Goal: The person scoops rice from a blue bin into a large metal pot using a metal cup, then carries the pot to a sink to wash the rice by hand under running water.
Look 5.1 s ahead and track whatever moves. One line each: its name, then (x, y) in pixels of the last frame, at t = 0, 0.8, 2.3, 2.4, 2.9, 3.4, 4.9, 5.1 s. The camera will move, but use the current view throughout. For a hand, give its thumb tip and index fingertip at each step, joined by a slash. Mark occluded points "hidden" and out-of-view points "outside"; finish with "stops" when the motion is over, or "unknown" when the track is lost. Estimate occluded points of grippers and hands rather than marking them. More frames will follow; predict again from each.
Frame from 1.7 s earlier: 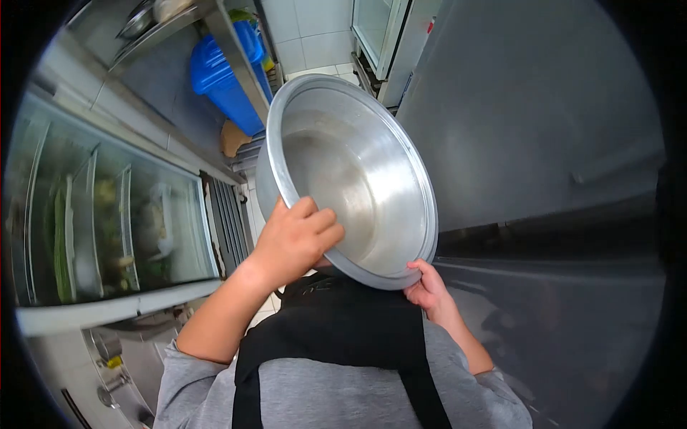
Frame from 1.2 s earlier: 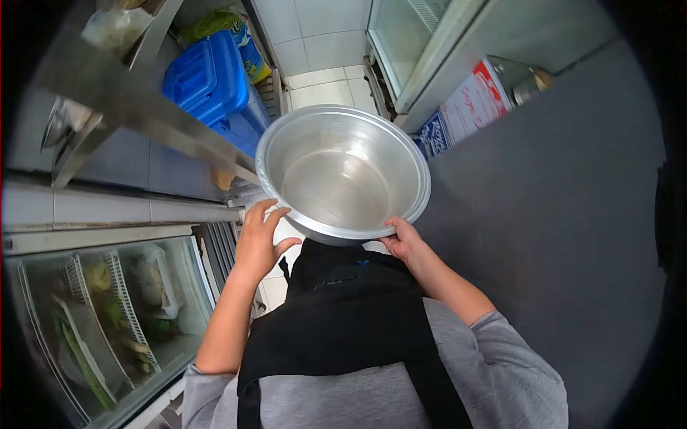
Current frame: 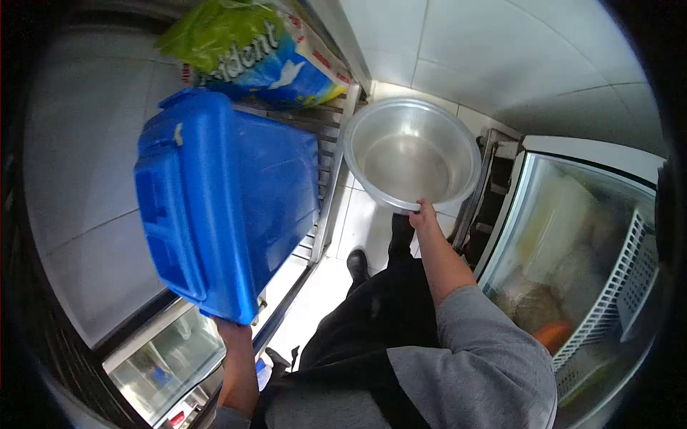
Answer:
blue plastic bin lid: (188, 204) (177, 202) (184, 218) (168, 224) (149, 111) (165, 105) (139, 93) (139, 93)
small metal cup: hidden hidden hidden hidden (203, 186) (203, 186) (180, 169) (217, 184)
left hand: (209, 305)/(217, 289) (190, 284)/(169, 274) (174, 283)/(159, 282) (161, 291)/(147, 285) (110, 175)/(90, 166) (97, 176)/(85, 157) (188, 180)/(182, 155) (231, 198)/(234, 174)
right hand: (417, 200)/(417, 201) (417, 208)/(419, 210) (329, 251)/(326, 244) (330, 253)/(326, 244) (356, 227)/(346, 219) (349, 185)/(360, 153) (410, 259)/(408, 244) (410, 275)/(406, 262)

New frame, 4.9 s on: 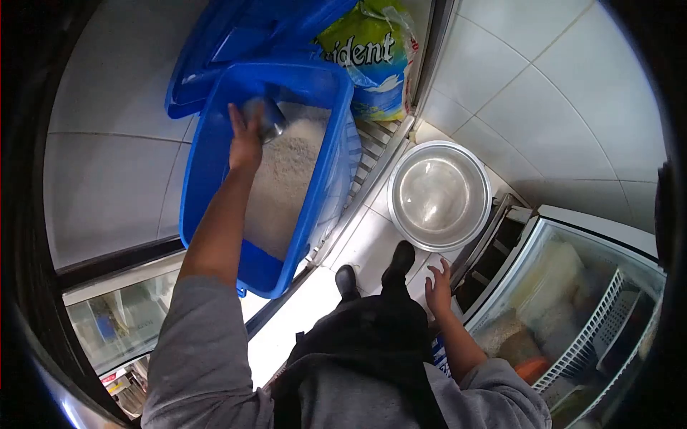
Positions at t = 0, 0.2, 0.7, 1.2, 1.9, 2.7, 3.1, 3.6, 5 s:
small metal cup: (264, 118) (290, 151) (278, 196) (232, 201) (415, 197) (540, 180) (539, 180) (238, 135) (267, 180)
left hand: (251, 136)/(258, 108) (286, 172)/(298, 150) (263, 200)/(271, 186) (226, 216)/(238, 198) (345, 192)/(359, 174) (518, 139)/(510, 149) (544, 159)/(544, 124) (210, 144)/(222, 131) (276, 193)/(267, 169)
right hand: (429, 280)/(431, 267) (423, 295)/(423, 283) (426, 296)/(429, 285) (358, 218)/(357, 198) (446, 196)/(431, 154) (523, 214)/(532, 187) (544, 200)/(563, 173) (469, 192)/(451, 153) (486, 254)/(483, 258)

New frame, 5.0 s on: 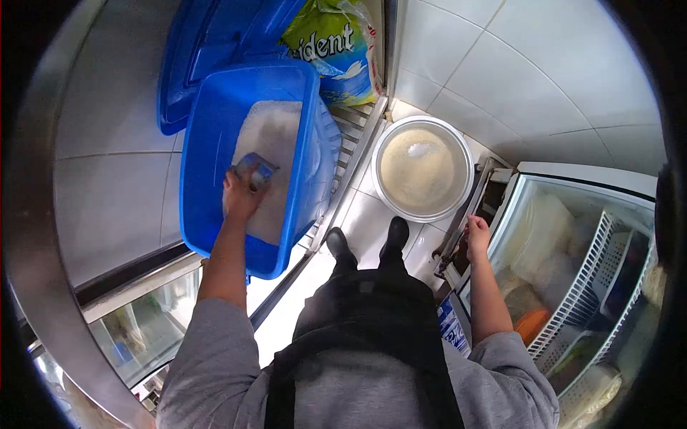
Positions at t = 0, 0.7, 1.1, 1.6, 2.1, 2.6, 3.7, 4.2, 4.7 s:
small metal cup: (254, 172) (271, 174) (250, 164) (265, 121) (444, 101) (456, 77) (269, 178) (251, 161) (240, 157)
left hand: (264, 184)/(253, 163) (239, 169)/(262, 167) (213, 166)/(240, 158) (210, 111)/(245, 108) (451, 126)/(458, 93) (469, 123)/(463, 69) (237, 170)/(258, 168) (211, 164)/(241, 156) (202, 161)/(228, 155)
right hand: (471, 215)/(469, 218) (458, 224)/(455, 225) (463, 220)/(461, 223) (460, 201)/(458, 203) (475, 194)/(474, 194) (480, 202)/(480, 201) (444, 223)/(445, 222) (455, 231)/(455, 230) (467, 239)/(467, 237)

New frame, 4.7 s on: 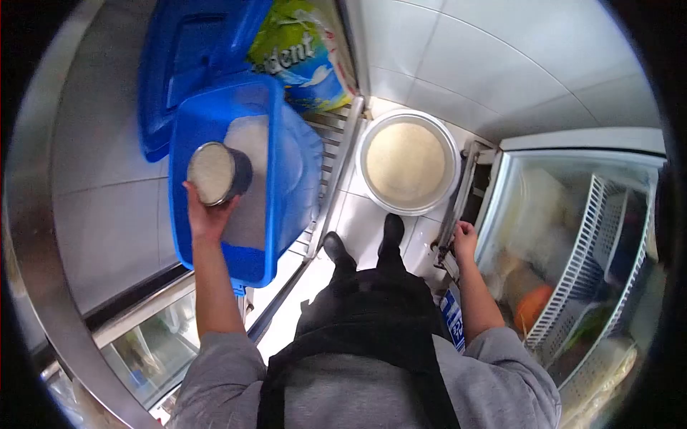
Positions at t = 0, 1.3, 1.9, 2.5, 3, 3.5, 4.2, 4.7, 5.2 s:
small metal cup: (219, 174) (218, 133) (256, 184) (232, 204) (214, 190) (336, 128) (276, 59) (248, 159) (256, 184)
left hand: (184, 182)/(208, 174) (232, 143)/(218, 125) (256, 198)/(256, 174) (203, 203)/(225, 195) (177, 195)/(204, 183) (314, 113)/(290, 90) (312, 105)/(251, 63) (260, 164)/(249, 152) (257, 199)/(255, 177)
right hand: (457, 225)/(457, 224) (455, 231)/(455, 230) (433, 225)/(434, 225) (454, 225)/(454, 227) (458, 229)/(457, 229) (457, 230)/(457, 230) (459, 242)/(460, 240) (446, 252)/(447, 250) (430, 246)/(431, 244)

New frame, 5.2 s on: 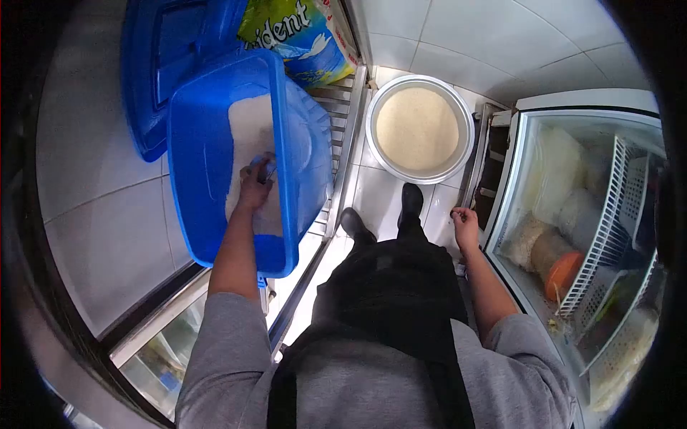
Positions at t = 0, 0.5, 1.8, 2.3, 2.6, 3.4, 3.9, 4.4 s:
blue plastic bin lid: (177, 45) (177, 45) (177, 45) (177, 45) (177, 45) (179, 38) (185, 58) (214, 106)
small metal cup: (264, 167) (262, 183) (297, 113) (449, 67) (463, 62) (228, 157) (226, 158) hidden
left hand: (268, 183)/(262, 160) (235, 182)/(252, 176) (237, 107)/(263, 94) (441, 108)/(469, 86) (465, 104)/(496, 79) (148, 120)/(125, 130) (145, 174)/(133, 157) (239, 204)/(223, 172)
right hand: (455, 214)/(456, 213) (465, 204)/(465, 202) (402, 81)/(373, 81) (532, 126)/(521, 122) (515, 115)/(507, 110) (262, 187)/(259, 162) (259, 79)/(257, 77) (263, 27)/(266, 31)

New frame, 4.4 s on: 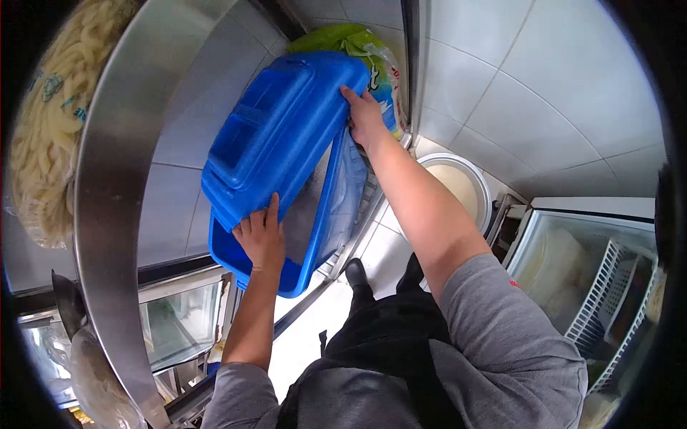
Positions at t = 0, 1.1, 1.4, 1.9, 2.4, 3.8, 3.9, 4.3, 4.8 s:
large metal pot: (453, 193) (453, 193) (453, 193) (453, 193) (453, 193) (427, 244) (425, 258) (391, 315) (344, 366)
blue plastic bin lid: (281, 134) (274, 182) (277, 183) (273, 191) stops
left hand: (277, 225)/(276, 195) (273, 235)/(250, 218) (273, 250)/(251, 227) (239, 270)/(245, 270) (346, 261)/(310, 236) (369, 290)/(369, 292) (369, 311)/(368, 309) (334, 347)/(339, 343) (304, 390)/(308, 385)
right hand: (345, 85)/(345, 87) (334, 133)/(356, 109) (333, 145)/(355, 117) (291, 100)/(307, 96) (375, 188)/(382, 171) (488, 193)/(490, 206) (491, 202)/(493, 215) (472, 287)/(475, 293) (408, 349)/(421, 346)

